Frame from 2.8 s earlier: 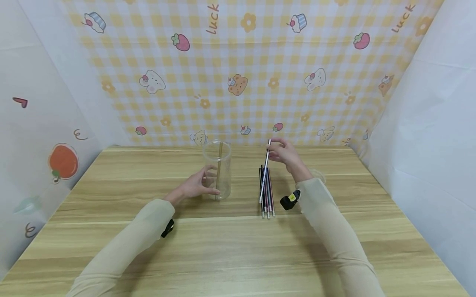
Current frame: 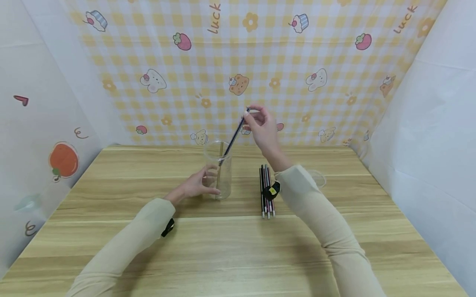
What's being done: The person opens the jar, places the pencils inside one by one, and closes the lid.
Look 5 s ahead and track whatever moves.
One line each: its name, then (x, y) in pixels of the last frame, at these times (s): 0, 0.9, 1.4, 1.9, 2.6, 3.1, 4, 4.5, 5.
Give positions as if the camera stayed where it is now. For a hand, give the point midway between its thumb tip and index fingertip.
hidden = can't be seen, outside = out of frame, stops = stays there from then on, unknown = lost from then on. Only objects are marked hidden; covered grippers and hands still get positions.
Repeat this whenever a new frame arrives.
blue and white striped pencil: (234, 138) (224, 167) (225, 169) (221, 169) stops
red pencil: (271, 181) (271, 181) (271, 181) (271, 181) (271, 181) (271, 181) (271, 181) (271, 192) (270, 192)
right hand: (243, 109) (224, 137) (224, 141) (237, 135) (262, 147) (269, 164) (265, 176) stops

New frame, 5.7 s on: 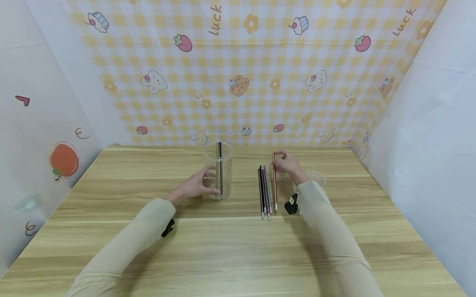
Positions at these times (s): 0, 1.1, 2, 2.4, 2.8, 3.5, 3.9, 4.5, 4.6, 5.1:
red pencil: (274, 181) (266, 156) (259, 127) (259, 115) (249, 118) (224, 159) (224, 167) (219, 169) stops
right hand: (271, 157) (266, 126) (272, 94) (279, 84) (268, 89) (225, 128) (222, 136) (216, 142) (216, 143) (231, 133)

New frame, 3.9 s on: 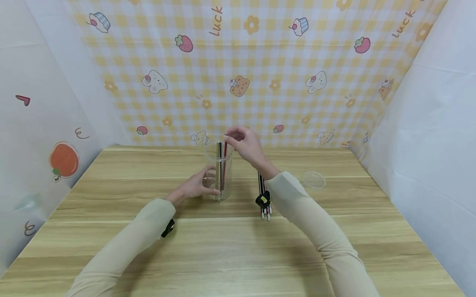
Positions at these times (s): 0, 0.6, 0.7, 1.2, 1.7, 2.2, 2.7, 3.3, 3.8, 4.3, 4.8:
right hand: (222, 137) (216, 142) (217, 143) (232, 133) (257, 141) (264, 161) (263, 173) (260, 176) (258, 176) (260, 174) (266, 167)

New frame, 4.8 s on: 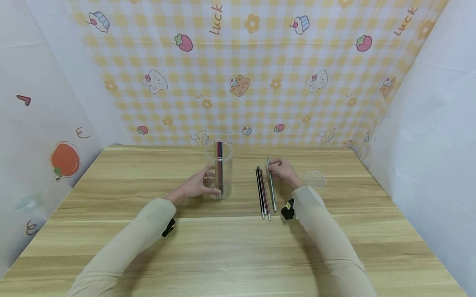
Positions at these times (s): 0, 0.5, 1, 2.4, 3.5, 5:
teal pencil: (271, 184) (275, 173) (274, 161) (256, 137) (239, 128) (226, 169)
right hand: (267, 167) (271, 153) (274, 139) (260, 101) (248, 97) (221, 140)

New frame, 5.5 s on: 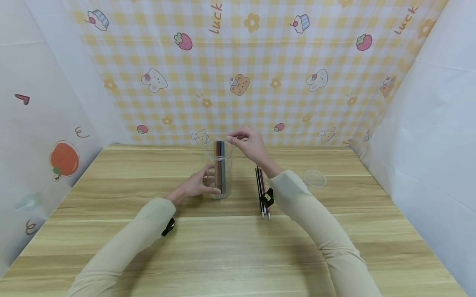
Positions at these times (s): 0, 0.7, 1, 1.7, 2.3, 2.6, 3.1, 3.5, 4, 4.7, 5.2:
black pencil: (262, 189) (262, 189) (262, 189) (262, 189) (262, 189) (263, 191) (263, 191) (264, 189) (268, 179) (265, 158) (260, 141)
right hand: (225, 137) (253, 138) (259, 150) (261, 170) (257, 176) (260, 177) (257, 178) (256, 175) (264, 161) (262, 136) (259, 118)

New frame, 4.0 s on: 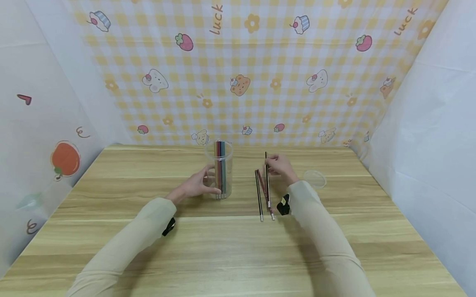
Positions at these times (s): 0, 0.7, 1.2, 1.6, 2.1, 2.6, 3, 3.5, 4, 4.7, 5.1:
black pencil: (268, 179) (265, 158) (260, 141) (257, 125) (249, 113) (225, 134) (226, 153) (226, 160) (225, 167) stops
right hand: (264, 161) (262, 137) (259, 118) (259, 101) (259, 92) (230, 114) (223, 125) (224, 129) (224, 137) stops

